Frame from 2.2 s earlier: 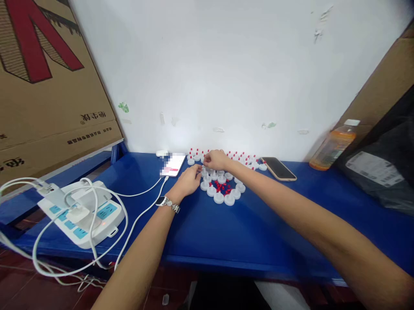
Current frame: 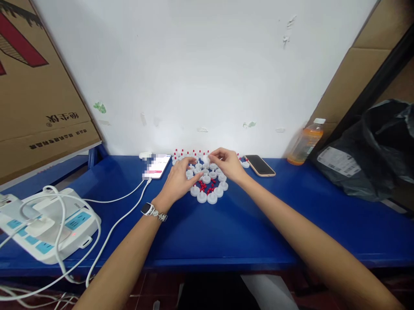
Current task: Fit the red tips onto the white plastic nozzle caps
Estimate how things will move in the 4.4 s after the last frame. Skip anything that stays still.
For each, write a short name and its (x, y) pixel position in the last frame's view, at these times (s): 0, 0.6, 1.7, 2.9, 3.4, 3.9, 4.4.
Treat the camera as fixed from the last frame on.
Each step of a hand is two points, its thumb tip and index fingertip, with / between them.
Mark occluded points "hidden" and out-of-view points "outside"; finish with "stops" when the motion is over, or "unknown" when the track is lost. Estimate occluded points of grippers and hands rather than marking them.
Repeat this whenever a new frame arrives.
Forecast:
white plastic nozzle cap: (206, 160) (195, 159) hidden hidden hidden hidden hidden
white plastic nozzle cap: hidden hidden (208, 168) (195, 165) (201, 159) (187, 157) (190, 157)
left hand: (202, 173)/(197, 163) (193, 171)/(192, 169) (209, 175)/(212, 162) (198, 169)/(197, 163) (187, 171)/(187, 166) (187, 174)/(189, 170) (190, 170)/(186, 157)
right hand: (209, 156)/(209, 158) (199, 159)/(200, 159) (210, 159)/(214, 173) (209, 174)/(209, 177) (198, 152)/(197, 153) (186, 154)/(188, 152) (192, 153)/(195, 157)

